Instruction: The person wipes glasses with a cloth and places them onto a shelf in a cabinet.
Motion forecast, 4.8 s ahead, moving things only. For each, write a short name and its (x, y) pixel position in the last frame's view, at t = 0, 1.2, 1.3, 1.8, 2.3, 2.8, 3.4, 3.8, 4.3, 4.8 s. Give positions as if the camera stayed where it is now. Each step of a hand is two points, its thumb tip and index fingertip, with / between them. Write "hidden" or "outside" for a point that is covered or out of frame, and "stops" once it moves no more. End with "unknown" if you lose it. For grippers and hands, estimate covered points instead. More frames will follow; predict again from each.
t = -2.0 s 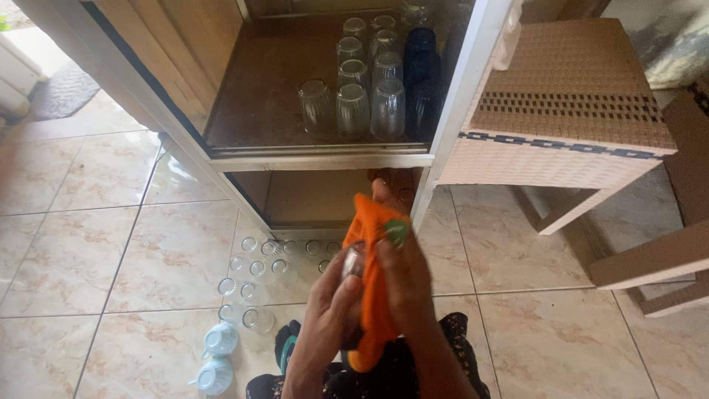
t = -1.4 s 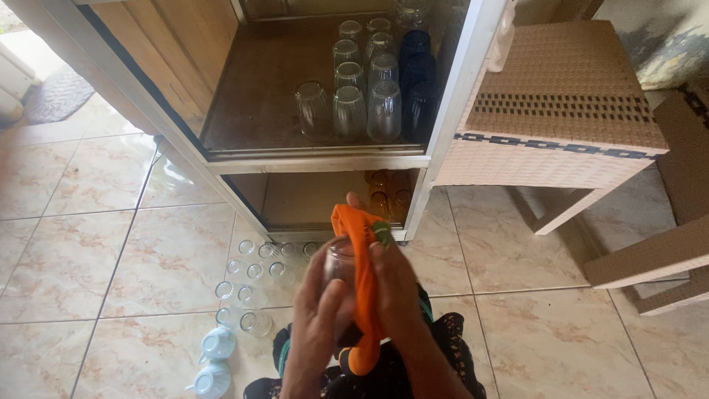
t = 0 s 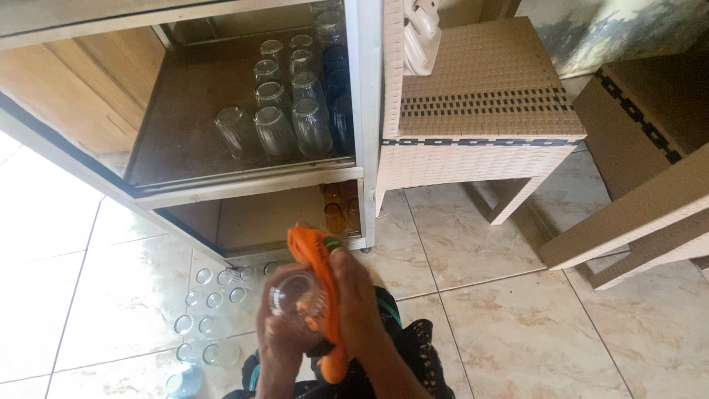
orange cloth: (321, 294) (260, 316) (233, 315) (232, 313) (234, 312) (218, 318) (219, 327) (228, 316) (259, 314) (233, 341)
clear ribbed drinking glass: (295, 305) (225, 323) (190, 321) (198, 312) (206, 303) (212, 296) (202, 318) (216, 302) (252, 326) (228, 342)
left hand: (276, 316)/(301, 270) (206, 321)/(217, 289) (164, 342)/(187, 289) (253, 288)/(266, 262) (243, 294)/(263, 274) (188, 310)/(241, 272) (176, 334)/(213, 292) (187, 319)/(233, 282) (291, 333)/(247, 285) (266, 351)/(237, 290)
right hand: (338, 255)/(312, 258) (269, 289)/(252, 256) (235, 340)/(237, 283) (212, 363)/(217, 329) (229, 350)/(213, 319) (216, 349)/(216, 287) (215, 359)/(231, 287) (227, 338)/(229, 281) (293, 281)/(257, 251) (252, 356)/(229, 292)

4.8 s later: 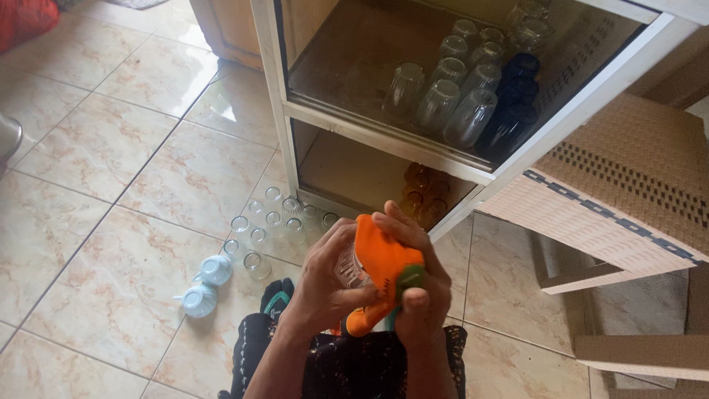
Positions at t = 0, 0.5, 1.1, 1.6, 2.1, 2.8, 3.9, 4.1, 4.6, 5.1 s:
orange cloth: (384, 269) (391, 271) (370, 285) (356, 274) (368, 259) (389, 245) (384, 271) (362, 255) (357, 252) (349, 255)
clear ribbed drinking glass: (354, 268) (361, 274) (332, 226) (342, 238) (357, 252) (379, 272) (366, 262) (331, 231) (320, 229) (328, 220)
left hand: (384, 293)/(379, 230) (388, 298)/(385, 240) (294, 221)/(352, 209) (341, 241)/(361, 214) (386, 250)/(376, 225) (365, 272)/(376, 235) (342, 260)/(367, 232) (304, 233)/(346, 221) (297, 232)/(340, 220) (302, 222)/(364, 221)
right hand: (419, 290)/(381, 229) (447, 298)/(396, 221) (402, 334)/(381, 236) (364, 289)/(395, 230) (354, 285)/(392, 233) (376, 246)/(393, 218) (367, 256)/(401, 224) (354, 276)/(383, 230) (351, 273)/(371, 227) (327, 287)/(365, 237)

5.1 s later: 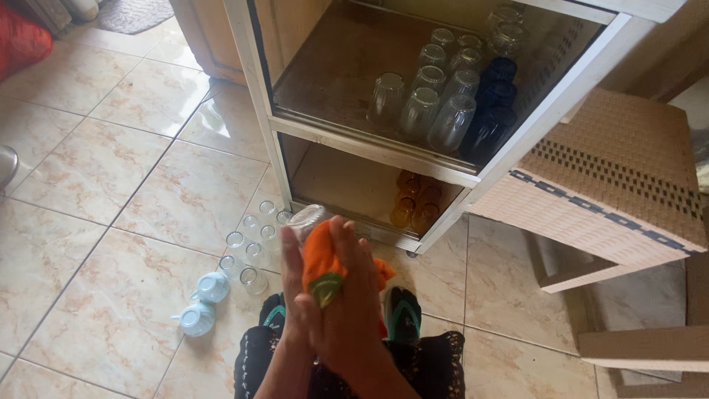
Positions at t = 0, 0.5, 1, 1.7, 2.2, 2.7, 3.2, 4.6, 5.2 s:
orange cloth: (326, 263) (320, 265) (323, 260) (356, 255) (358, 255) (354, 266) (396, 228) (372, 303) (352, 256)
clear ribbed drinking glass: (307, 229) (304, 229) (303, 230) (333, 247) (336, 245) (339, 249) (369, 310) (358, 264) (257, 236)
left hand: (281, 232)/(343, 228) (288, 232)/(323, 218) (271, 233)/(335, 227) (309, 246)/(350, 231) (332, 245)/(344, 232) (339, 249)/(351, 236) (371, 255)/(379, 230) (347, 255)/(370, 228) (211, 230)/(250, 199)
right hand: (306, 296)/(339, 244) (317, 300)/(347, 243) (307, 291)/(336, 242) (358, 269)/(378, 226) (351, 260)/(372, 213) (372, 257)/(367, 224) (404, 255)/(390, 234) (397, 256)/(392, 260) (385, 258)/(392, 242)

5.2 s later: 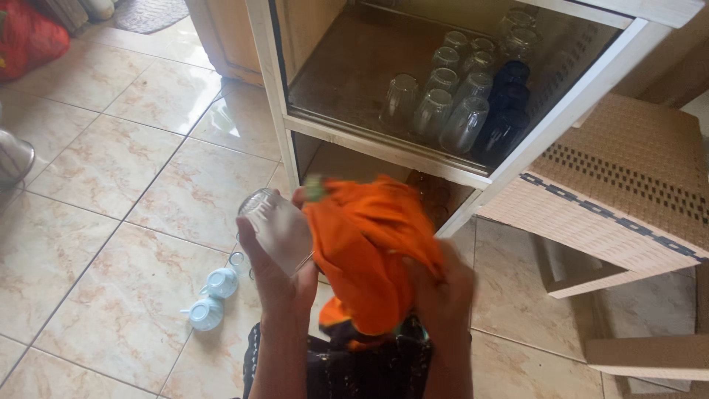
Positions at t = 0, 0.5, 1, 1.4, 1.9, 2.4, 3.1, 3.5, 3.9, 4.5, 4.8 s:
orange cloth: (371, 253) (366, 285) (409, 276) (401, 271) (389, 268) (364, 265) (384, 273) (380, 268) (354, 278) (369, 274) (372, 276)
clear ribbed drinking glass: (277, 229) (347, 240) (382, 261) (377, 260) (362, 255) (338, 243) (359, 261) (357, 253) (342, 241) (357, 242) (345, 253)
left hand: (234, 222)/(270, 194) (327, 235)/(357, 216) (391, 263)/(393, 226) (377, 263)/(379, 226) (350, 239)/(370, 230) (323, 238)/(350, 229) (349, 249)/(366, 229) (347, 239)/(369, 228) (319, 234)/(357, 229) (348, 240)/(368, 234) (334, 238)/(363, 229)
right hand: (404, 256)/(411, 241) (342, 272)/(369, 256) (424, 246)/(434, 228) (423, 240)/(425, 213) (404, 251)/(410, 225) (367, 259)/(384, 225) (405, 240)/(402, 218) (385, 253)/(398, 222) (343, 280)/(356, 267) (367, 277)/(380, 257) (393, 251)/(390, 236)

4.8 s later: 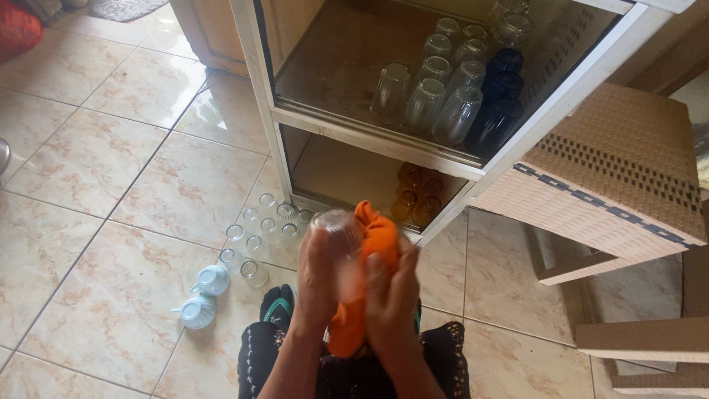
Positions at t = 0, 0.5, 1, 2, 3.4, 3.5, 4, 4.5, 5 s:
orange cloth: (366, 272) (362, 272) (392, 279) (389, 258) (362, 262) (374, 264) (376, 264) (350, 243) (348, 234)
clear ribbed drinking glass: (338, 249) (326, 243) (368, 271) (365, 248) (337, 234) (352, 252) (356, 261) (327, 231) (325, 229)
left hand: (325, 235)/(356, 224) (310, 229)/(345, 221) (368, 264)/(385, 243) (341, 244)/(358, 214) (342, 239)/(358, 222) (333, 240)/(358, 228) (341, 250)/(358, 229) (325, 232)/(336, 216) (314, 232)/(323, 219)
right hand: (386, 246)/(383, 230) (380, 249)/(379, 233) (415, 240)/(402, 233) (415, 233)/(405, 221) (358, 273)/(372, 243) (389, 236)/(389, 221) (387, 230)/(382, 221) (354, 231)/(364, 211) (342, 256)/(352, 239)

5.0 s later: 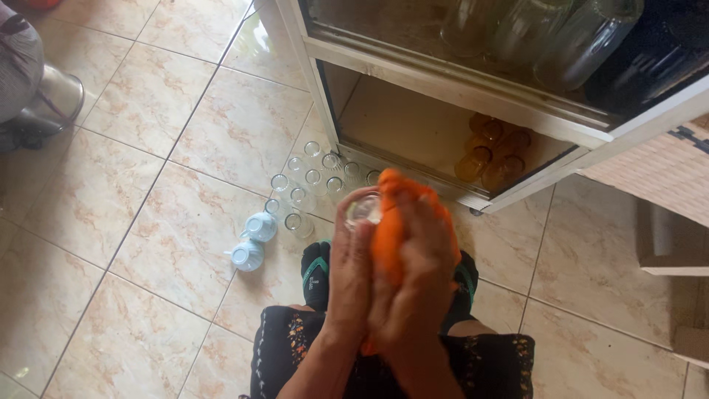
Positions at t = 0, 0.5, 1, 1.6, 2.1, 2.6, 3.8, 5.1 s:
orange cloth: (394, 238) (423, 249) (437, 246) (459, 201) (453, 201) (435, 214) (434, 229) (438, 216)
clear ribbed drinking glass: (364, 217) (385, 239) (384, 120) (475, 20) (489, 5) (463, 3) stops
clear drinking glass: hidden hidden (380, 212) (380, 212) (380, 212) (380, 212) (380, 212) (364, 182)
left hand: (350, 222)/(364, 199) (379, 235)/(387, 199) (330, 104)/(358, 68) (497, 28)/outside (498, 31)/outside (367, 118)/(350, 81) outside (357, 171)/(356, 169)
right hand: (384, 270)/(399, 247) (423, 244)/(438, 196) (454, 179)/(450, 175) (483, 154)/(472, 153) (474, 169)/(464, 164) (465, 186)/(453, 188) (452, 204)/(439, 203) (481, 170)/(462, 171)

